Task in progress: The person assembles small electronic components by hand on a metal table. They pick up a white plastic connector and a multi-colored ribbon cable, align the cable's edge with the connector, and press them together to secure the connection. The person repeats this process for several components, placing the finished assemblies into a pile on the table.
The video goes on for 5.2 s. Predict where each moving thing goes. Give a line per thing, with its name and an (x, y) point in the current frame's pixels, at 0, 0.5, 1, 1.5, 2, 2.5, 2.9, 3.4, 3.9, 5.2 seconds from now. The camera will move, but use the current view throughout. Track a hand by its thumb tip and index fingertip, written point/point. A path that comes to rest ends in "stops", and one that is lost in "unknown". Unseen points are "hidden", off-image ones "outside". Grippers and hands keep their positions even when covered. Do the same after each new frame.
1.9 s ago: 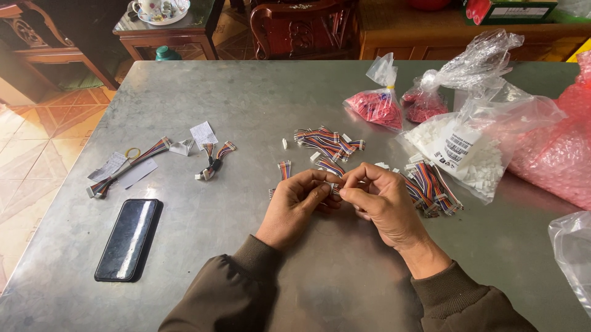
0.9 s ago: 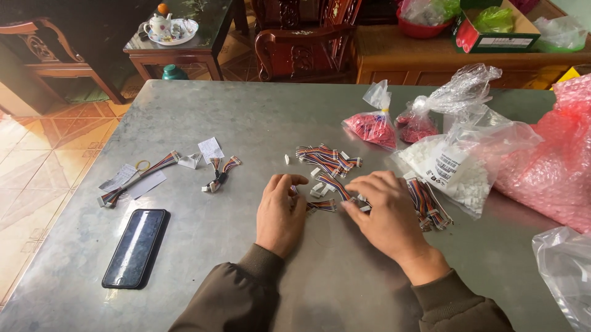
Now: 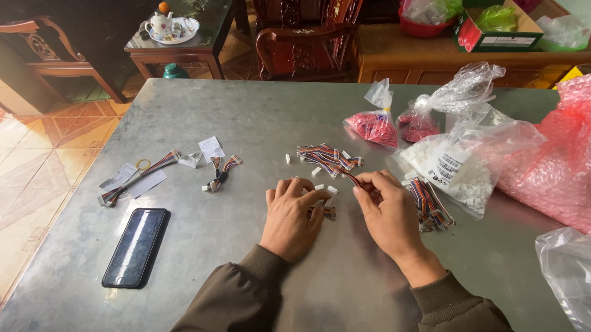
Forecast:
multicolored ribbon cable: (356, 183) (338, 185) (338, 188) (360, 193) (356, 188) (351, 192) (351, 193) (354, 192) (353, 192) (348, 197)
small white plastic connector: (319, 194) (319, 194) (319, 194) (319, 194) (313, 198) (329, 196) (326, 194) (327, 195) stops
left hand: (320, 208)/(326, 200) (333, 202)/(329, 205) (329, 198)/(326, 204) (314, 204)/(315, 195) (317, 206)/(315, 202) (331, 199)/(333, 194) (330, 199)/(329, 190) (332, 194)/(332, 187) (330, 193)/(333, 191) (326, 196)/(330, 186)
right hand: (359, 189)/(356, 182) (338, 193)/(337, 196) (338, 192)/(339, 195) (353, 185)/(354, 184) (346, 193)/(348, 193) (343, 199)/(347, 196) (339, 199)/(346, 198) (339, 200)/(345, 199) (335, 197)/(342, 197) (328, 205)/(333, 203)

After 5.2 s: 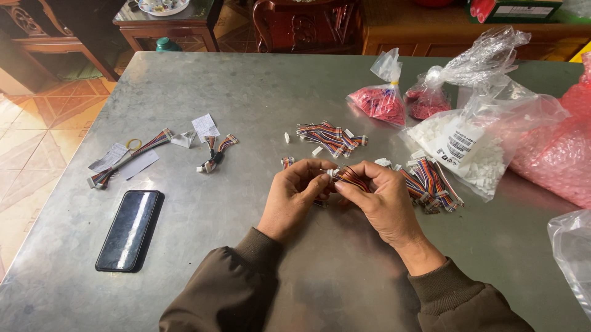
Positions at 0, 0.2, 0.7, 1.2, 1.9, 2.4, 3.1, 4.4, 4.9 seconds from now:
left hand: (328, 177)/(332, 167) (327, 178)/(332, 168) (331, 177)/(335, 172) (333, 180)/(338, 168) (334, 184)/(338, 170) (338, 180)/(338, 176) (335, 183)/(339, 168) (339, 179)/(341, 177) (336, 182)/(340, 170)
right hand: (330, 187)/(336, 185) (330, 187)/(336, 186) (339, 178)/(341, 181) (342, 181)/(348, 180) (339, 187)/(344, 185) (338, 185)/(345, 182) (342, 185)/(350, 183) stops

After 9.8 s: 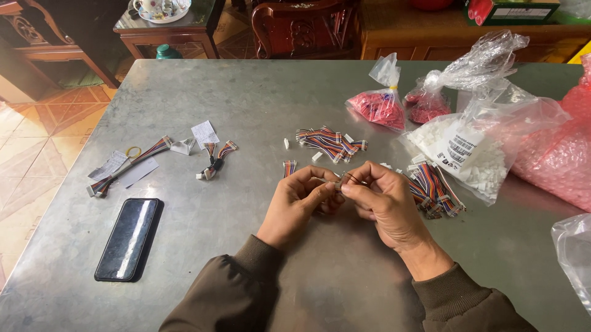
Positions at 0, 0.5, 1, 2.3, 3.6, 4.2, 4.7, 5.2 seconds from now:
multicolored ribbon cable: (348, 183) (347, 183) (347, 184) (347, 185) (344, 188) (344, 189) (342, 190) (388, 216)
small white plastic connector: (337, 186) (334, 185) (334, 186) (334, 186) (334, 187) (334, 187) (334, 187) (373, 195)
left hand: (336, 184)/(340, 180) (332, 187)/(337, 175) (332, 187)/(340, 178) (333, 186)/(340, 176) (332, 188)/(339, 179) (333, 188)/(339, 179) (333, 188)/(341, 180) (280, 178)/(287, 160)
right hand: (342, 188)/(351, 189) (341, 191)/(352, 191) (339, 193)/(350, 193) (342, 188)/(352, 188) (343, 187)/(353, 187) (343, 190)/(353, 191) (341, 191)/(350, 191) (381, 173)/(389, 175)

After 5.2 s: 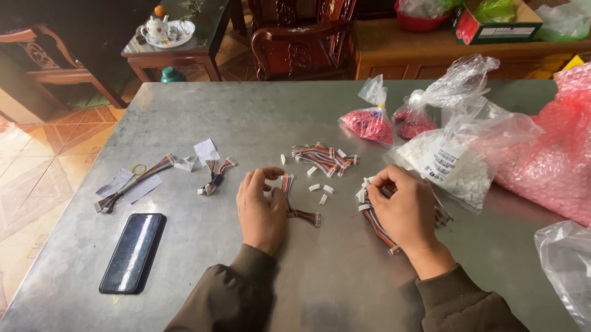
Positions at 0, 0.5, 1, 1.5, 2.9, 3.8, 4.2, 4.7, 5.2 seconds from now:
multicolored ribbon cable: (287, 190) (294, 190) (320, 194) (336, 184) (356, 190) (346, 187) (348, 188) (343, 192) (340, 198)
left hand: (275, 193)/(281, 176) (285, 200)/(289, 181) (312, 194)/(321, 180) (324, 195)/(316, 189) (325, 212)/(327, 202) (319, 199)/(320, 191) (314, 189)/(323, 188) (321, 192)/(325, 183) (319, 198)/(326, 189)
right hand: (371, 187)/(378, 188) (334, 211)/(327, 203) (329, 195)/(325, 175) (331, 192)/(333, 190) (345, 181)/(341, 184) (335, 195)/(338, 196) (335, 200)/(340, 199) (330, 205)/(334, 201) (328, 209)/(330, 205)

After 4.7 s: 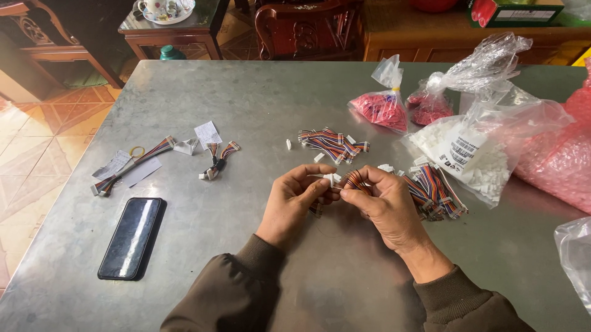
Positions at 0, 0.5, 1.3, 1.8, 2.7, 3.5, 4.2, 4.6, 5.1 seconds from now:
left hand: (331, 180)/(336, 170) (328, 186)/(336, 177) (335, 187)/(340, 177) (333, 190)/(339, 174) (337, 187)/(340, 180) (335, 193)/(340, 177) (336, 193)/(340, 178) (339, 186)/(341, 184) (335, 193)/(341, 177)

